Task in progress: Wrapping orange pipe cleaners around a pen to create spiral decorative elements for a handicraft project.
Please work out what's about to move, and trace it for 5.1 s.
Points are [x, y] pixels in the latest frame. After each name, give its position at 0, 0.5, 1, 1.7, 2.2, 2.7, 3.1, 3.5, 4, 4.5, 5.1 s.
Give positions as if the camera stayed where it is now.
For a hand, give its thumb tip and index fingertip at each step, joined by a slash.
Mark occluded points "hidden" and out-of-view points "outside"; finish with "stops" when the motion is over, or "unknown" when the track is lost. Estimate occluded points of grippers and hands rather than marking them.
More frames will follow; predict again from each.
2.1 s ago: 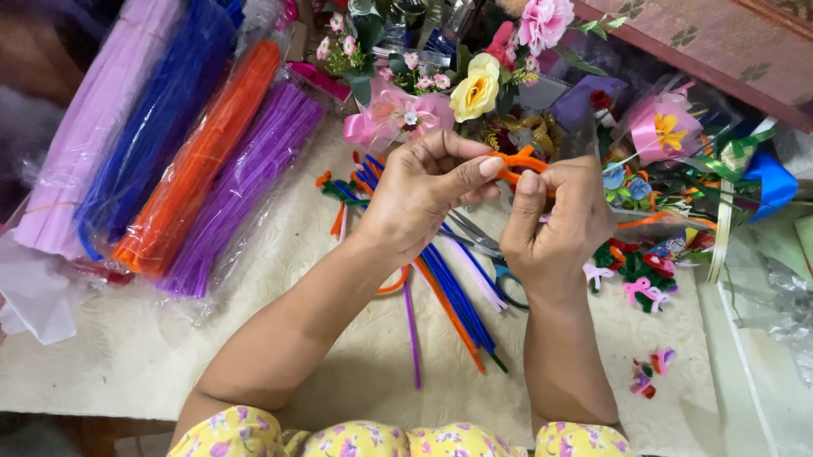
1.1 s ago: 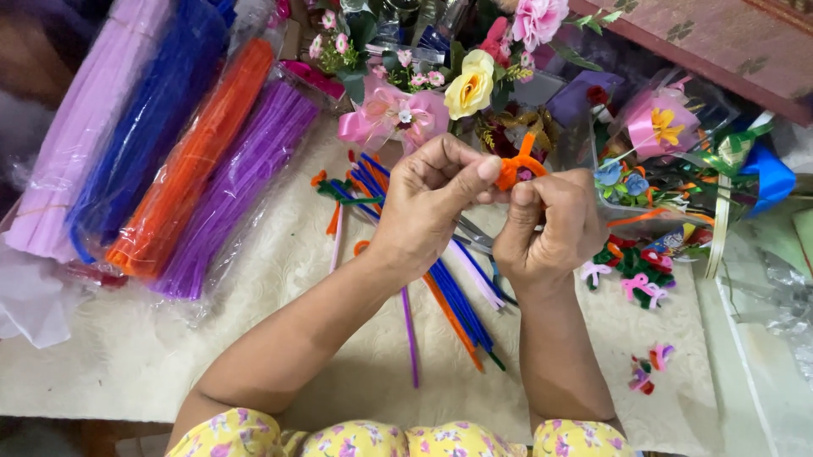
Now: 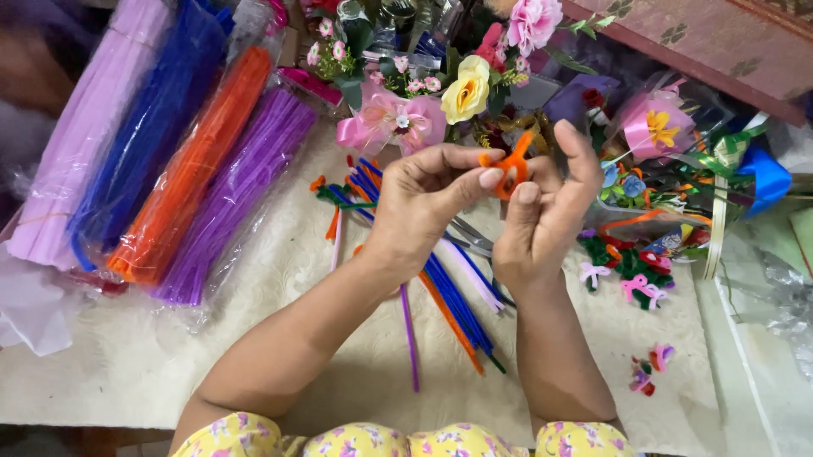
orange pipe cleaner piece: [511, 168] [504, 157] [503, 188] [521, 166] [463, 182] [473, 211] [472, 206] [474, 212] [493, 174] [493, 169] [475, 154]
left hand: [501, 174]/[495, 154] [507, 175]/[501, 154] [493, 197]/[488, 186] [475, 185]/[485, 170] [450, 192]/[467, 179] [452, 204]/[474, 207] [461, 212]/[474, 210] [457, 223]/[483, 216] [497, 198]/[502, 170] [497, 189]/[501, 165] [491, 162]/[493, 165]
right hand: [538, 185]/[567, 127] [511, 168]/[557, 113] [505, 171]/[497, 179] [582, 141]/[577, 153] [486, 185]/[479, 177] [481, 210]/[485, 221] [478, 217]/[482, 228] [484, 223]/[482, 235] [498, 183]/[487, 193] [493, 184]/[473, 201] [477, 185]/[497, 156]

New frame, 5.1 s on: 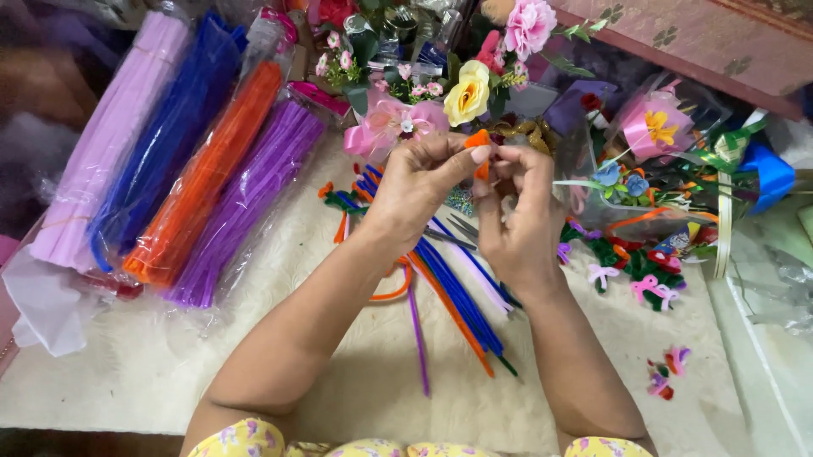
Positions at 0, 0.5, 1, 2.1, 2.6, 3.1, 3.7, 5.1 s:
orange pipe cleaner piece: [480, 147] [487, 146] [488, 160] [489, 182] [502, 168] [505, 174] [472, 155] [483, 160]
left hand: [496, 152]/[498, 158] [497, 152]/[499, 153] [495, 164]/[497, 151] [483, 162]/[487, 171] [495, 172]/[502, 161] [506, 189]/[510, 156] [474, 158]/[476, 141] [475, 172]/[485, 150]
right hand: [483, 178]/[501, 149] [494, 175]/[499, 164] [509, 170]/[502, 175] [488, 179]/[487, 171] [511, 169]/[508, 179] [508, 187]/[497, 177] [500, 160]/[491, 165] [504, 152]/[502, 161]

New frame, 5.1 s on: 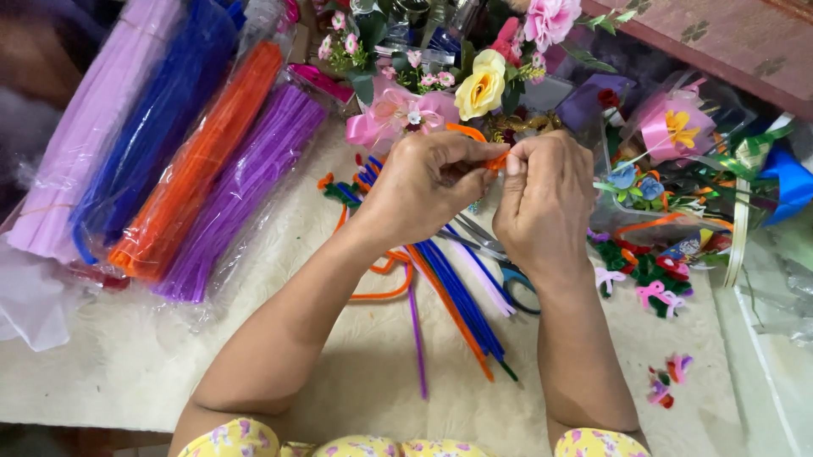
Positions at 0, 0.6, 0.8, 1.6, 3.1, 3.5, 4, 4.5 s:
orange pipe cleaner piece: [495, 161] [497, 157] [485, 146] [496, 163] [497, 164] [496, 164] [491, 158] [494, 153]
left hand: [486, 174]/[498, 151] [491, 153]/[501, 138] [477, 137]/[490, 124] [494, 170]/[505, 143] [477, 162]/[502, 150] [485, 168]/[492, 155] [481, 171]/[484, 153] [483, 163]/[493, 137]
right hand: [519, 154]/[516, 163] [514, 155]/[521, 159] [507, 161]/[506, 164] [509, 161]/[506, 162] [509, 166]/[506, 169] [506, 170]/[504, 174] [495, 168]/[494, 174] [498, 164]/[498, 170]

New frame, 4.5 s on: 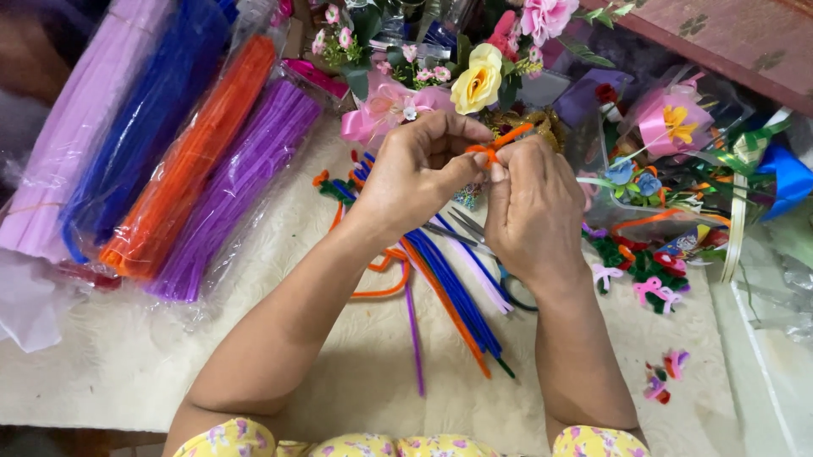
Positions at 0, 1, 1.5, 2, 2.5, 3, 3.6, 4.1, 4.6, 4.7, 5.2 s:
orange pipe cleaner piece: [492, 150] [492, 161] [496, 163] [497, 169] [489, 175] [489, 194] [491, 153] [491, 151] [498, 169] [496, 173] [494, 182]
left hand: [481, 159]/[490, 133] [480, 167]/[493, 139] [477, 171]/[493, 147] [482, 175]/[498, 154] [469, 180]/[489, 167] [469, 194]/[490, 192] [481, 176]/[499, 138] [496, 154]/[501, 140] [499, 168]/[504, 150] [498, 173]/[502, 159] [494, 186]/[498, 172]
right hand: [496, 161]/[495, 166] [509, 164]/[501, 166] [504, 168]/[498, 163] [514, 170]/[502, 172] [502, 171]/[497, 180] [496, 175]/[495, 187] [500, 158]/[500, 161] [505, 154]/[499, 167] [518, 163]/[505, 176] [514, 167]/[504, 178] [508, 169]/[512, 171]

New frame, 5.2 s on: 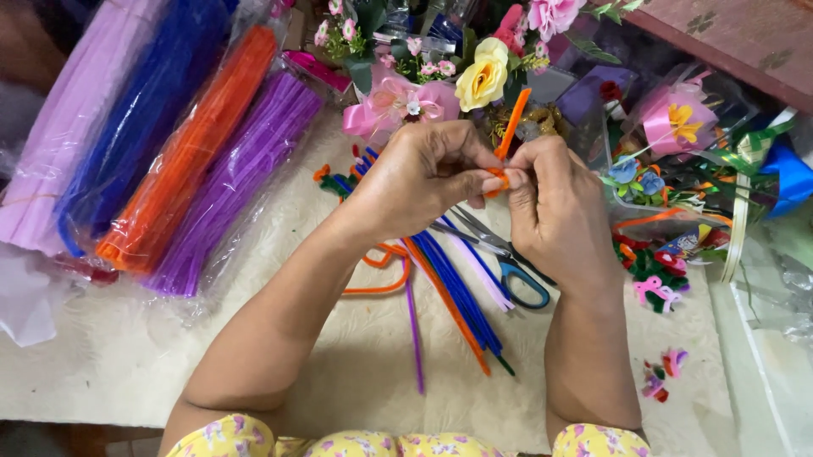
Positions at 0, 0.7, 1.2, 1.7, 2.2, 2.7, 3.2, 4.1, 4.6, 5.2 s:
orange pipe cleaner piece: [498, 178] [496, 156] [488, 157] [492, 166] [496, 153] [473, 172] [424, 213] [412, 208] [419, 213] [417, 218]
left hand: [498, 182]/[502, 168] [492, 162]/[493, 143] [497, 170]/[496, 154] [489, 153]/[496, 157] [487, 144]/[489, 144] [464, 167]/[467, 169] [428, 208]/[434, 191] [407, 213]/[414, 193] [407, 221]/[416, 200] [405, 227]/[410, 211]
right hand: [512, 165]/[516, 167] [504, 164]/[507, 162] [499, 170]/[508, 176] [504, 167]/[512, 172] [502, 159]/[503, 154] [479, 180]/[485, 185] [432, 210]/[430, 218] [435, 211]/[424, 213] [420, 219]/[421, 215] [421, 223]/[422, 221]

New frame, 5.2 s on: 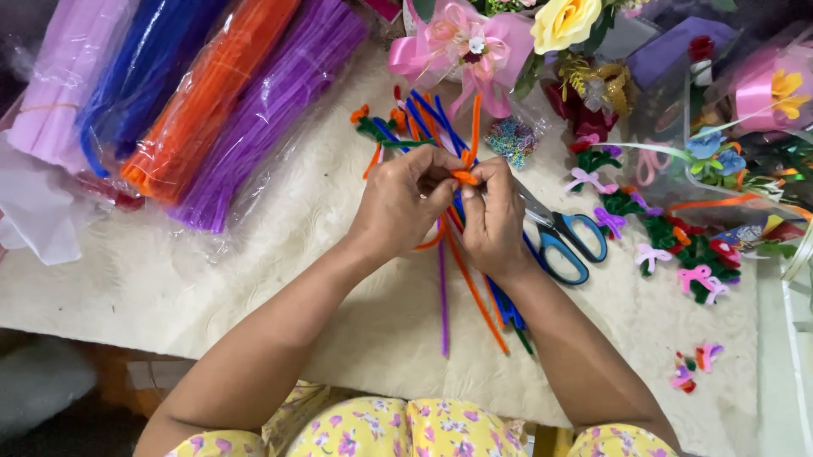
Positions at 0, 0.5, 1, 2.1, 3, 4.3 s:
orange pipe cleaner piece: [466, 175] [452, 172] [460, 193] [456, 201] [460, 180] [459, 187]
left hand: [451, 184]/[460, 166] [441, 190]/[448, 181] [458, 193]/[462, 177] [456, 195]/[464, 185] [453, 184]/[458, 169] [456, 176]/[464, 175]
right hand: [471, 181]/[471, 179] [454, 193]/[456, 189] [472, 195]/[456, 169] [467, 194]/[454, 214] [473, 186]/[465, 181] [462, 187]/[451, 201]

